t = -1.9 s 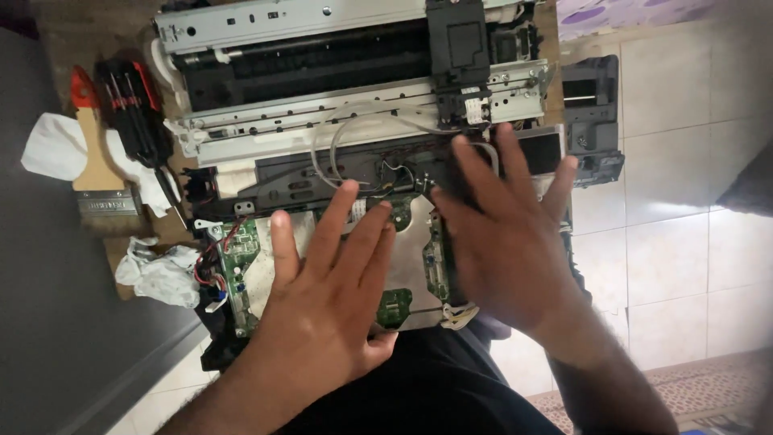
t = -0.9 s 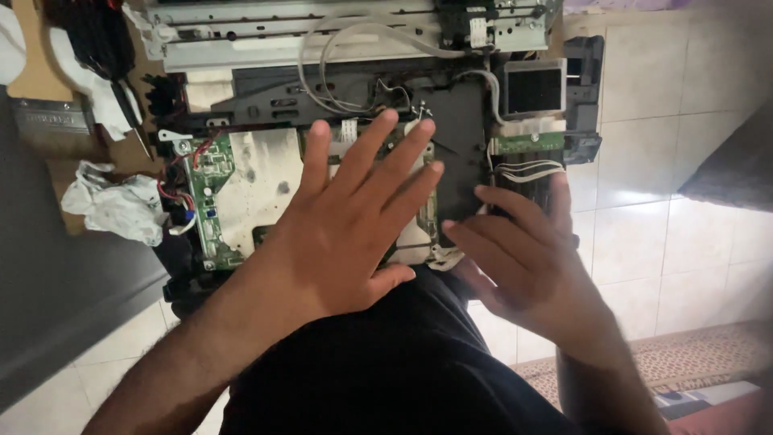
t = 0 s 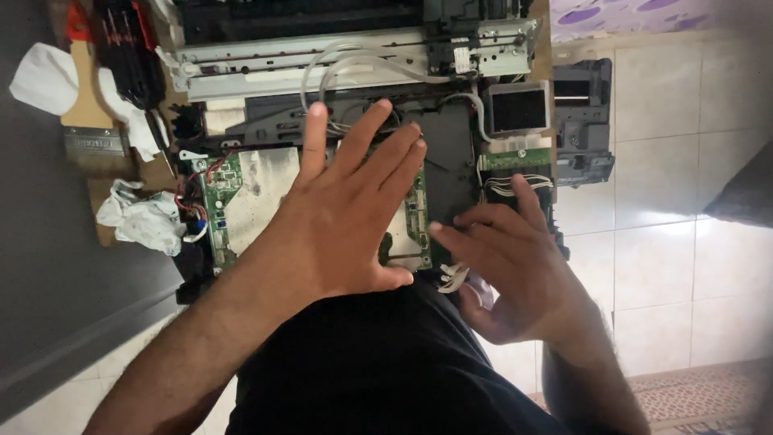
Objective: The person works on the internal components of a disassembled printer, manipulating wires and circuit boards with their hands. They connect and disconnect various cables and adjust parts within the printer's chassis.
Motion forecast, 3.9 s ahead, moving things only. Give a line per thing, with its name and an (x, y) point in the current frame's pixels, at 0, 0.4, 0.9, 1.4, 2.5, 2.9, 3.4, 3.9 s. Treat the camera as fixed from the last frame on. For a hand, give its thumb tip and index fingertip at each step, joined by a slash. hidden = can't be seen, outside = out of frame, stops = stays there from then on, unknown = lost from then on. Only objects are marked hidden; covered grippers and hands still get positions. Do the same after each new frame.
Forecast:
left hand: (411, 285)/(418, 143) (409, 286)/(408, 140) (242, 249)/(203, 173) (178, 225)/(144, 167) (413, 208)/(388, 141) (418, 184)/(406, 140) (411, 186)/(418, 137) (420, 185)/(418, 138)
right hand: (463, 277)/(438, 236) (428, 301)/(427, 223) (407, 154)/(406, 134) (413, 149)/(411, 145) (443, 215)/(439, 158) (461, 218)/(461, 146) (445, 240)/(441, 170) (437, 246)/(435, 166)

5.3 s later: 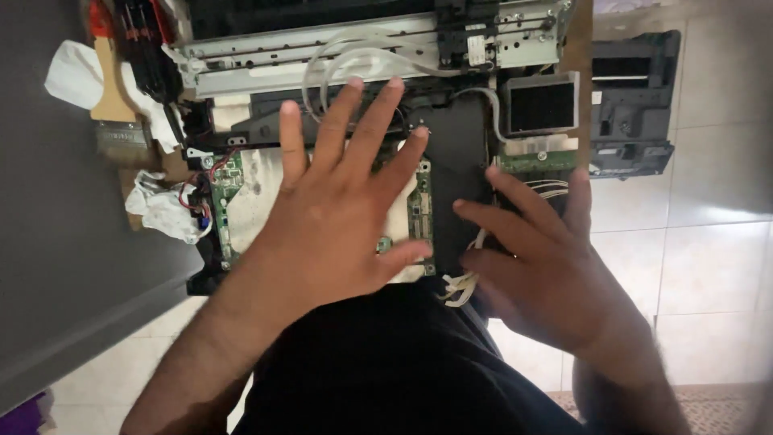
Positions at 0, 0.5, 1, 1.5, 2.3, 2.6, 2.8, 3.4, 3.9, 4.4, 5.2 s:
red and black wire: (222, 163) (222, 163) (222, 163) (222, 163) (222, 163) (222, 163) (222, 163) (222, 163) (222, 163) (222, 175) (222, 194)
left hand: (428, 256)/(423, 137) (418, 287)/(421, 133) (417, 288)/(416, 135) (418, 287)/(413, 140) (416, 288)/(409, 140) (427, 288)/(411, 135) (417, 287)/(413, 140) (424, 290)/(399, 138) (425, 281)/(404, 158) (200, 238)/(163, 153) (217, 192)/(221, 200)
right hand: (479, 270)/(476, 274) (473, 273)/(462, 282) (459, 278)/(437, 270) (450, 283)/(435, 260) (415, 285)/(422, 165) (391, 299)/(416, 162) (403, 293)/(414, 168) (396, 292)/(406, 158) (396, 293)/(398, 160) (380, 267)/(419, 156) (406, 234)/(418, 132)

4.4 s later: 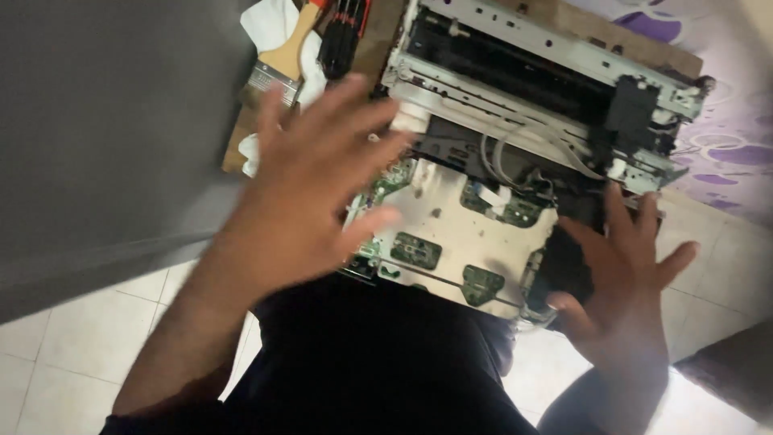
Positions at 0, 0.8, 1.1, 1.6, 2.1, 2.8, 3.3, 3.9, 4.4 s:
red and black wire: (385, 166) (381, 184) (388, 185) (386, 191) (387, 193) (385, 192) (387, 191) (389, 184) (392, 173)
left hand: (398, 215)/(412, 136) (380, 177)/(380, 186) (394, 184)/(390, 179) (387, 187)/(389, 184) (392, 183)/(396, 180) (391, 181)/(390, 182) (394, 184)/(393, 183) (385, 174)/(392, 173) (374, 206)/(368, 194)
right hand: (554, 297)/(561, 221) (567, 278)/(574, 204) (576, 283)/(572, 211) (572, 281)/(570, 209) (573, 277)/(568, 206) (564, 277)/(567, 205) (554, 270)/(565, 207) (552, 271)/(568, 210) (565, 269)/(573, 209)

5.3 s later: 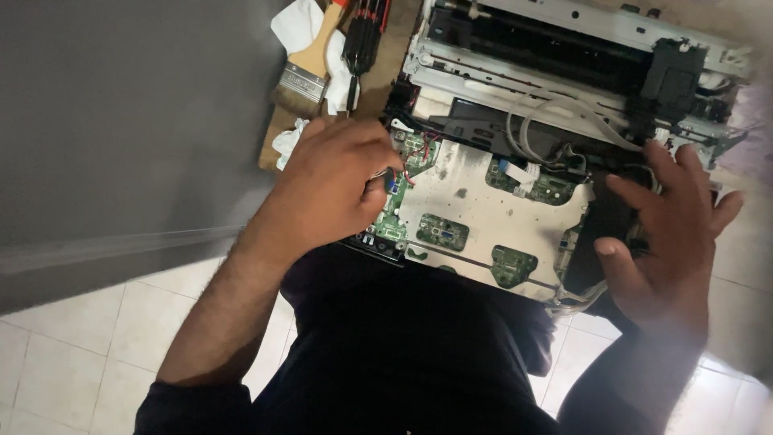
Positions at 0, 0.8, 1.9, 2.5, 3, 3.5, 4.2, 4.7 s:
cable with blue connector: (390, 180) (387, 196) (389, 190) (390, 190) (393, 191) stops
left hand: (372, 182)/(399, 171) (398, 195)/(396, 199) (393, 188)/(386, 193) (397, 187)/(381, 189) (384, 186)/(391, 183) (383, 186)/(381, 191) (391, 188)/(389, 179) (382, 186)/(386, 194)
right hand: (604, 245)/(613, 182) (586, 239)/(608, 182) (583, 241)/(607, 186) (586, 239)/(608, 184) (578, 240)/(607, 185) (574, 241)/(606, 185) stops

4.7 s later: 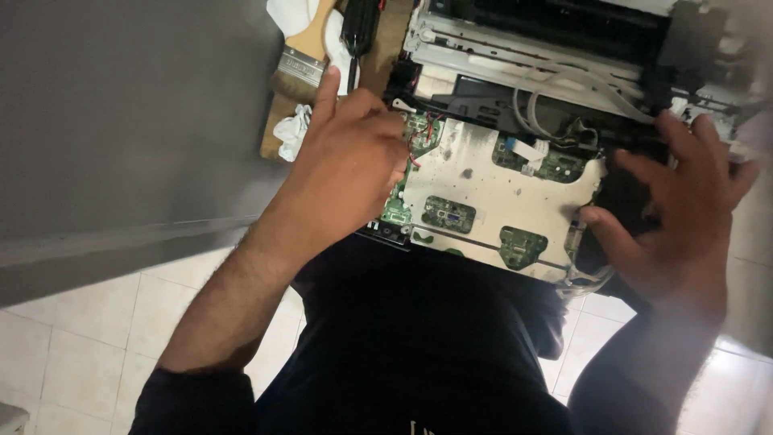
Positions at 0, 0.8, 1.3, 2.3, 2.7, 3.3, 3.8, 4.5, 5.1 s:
red and black wire: (422, 138) (422, 144) (413, 139) (412, 136) (413, 134) (409, 142) (404, 147) (394, 145) (382, 135)
white wire with connector: hidden hidden hidden hidden hidden hidden hidden (373, 174) (389, 179)
left hand: (385, 170)/(389, 178) (413, 165)/(413, 171) (400, 155)/(394, 164) (392, 163)/(400, 172) (380, 162)/(385, 187) (376, 170)/(396, 167) (372, 166)/(386, 173) (360, 145)/(374, 116) (389, 200)/(376, 187)
right hand: (578, 219)/(621, 161) (580, 218)/(616, 162) (582, 221)/(617, 163) (579, 219)/(616, 164) (582, 243)/(606, 174) (397, 270)/(416, 192) (384, 250)/(404, 176) (390, 265)/(397, 164) (448, 286)/(449, 205)

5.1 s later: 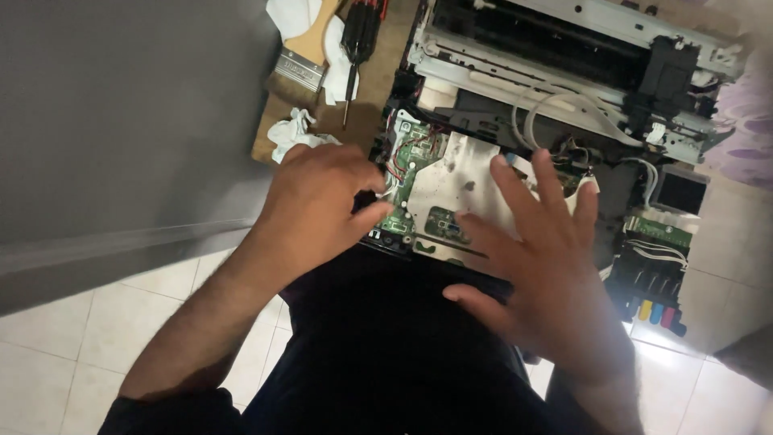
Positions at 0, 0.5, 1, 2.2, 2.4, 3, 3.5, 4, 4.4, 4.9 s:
white wire with connector: (389, 188) (386, 184) (390, 190) (380, 190) (385, 189) (387, 183) (390, 185) (377, 186) (383, 173) (387, 193)
left hand: (388, 209)/(376, 196) (372, 184)/(384, 190) (381, 187)/(383, 197) (376, 191)/(378, 196) (389, 200)/(383, 197) (384, 192)/(387, 198) (386, 192)/(383, 197) (365, 180)/(370, 180) (364, 184)/(369, 186) (381, 198)/(379, 202)
right hand: (449, 296)/(455, 217) (383, 286)/(399, 215) (410, 232)/(398, 202) (392, 195)/(389, 182) (385, 186)/(394, 186) (415, 205)/(404, 186) (409, 209)/(402, 188) (389, 198)/(388, 191) (402, 187)/(403, 201) (402, 193)/(391, 197)

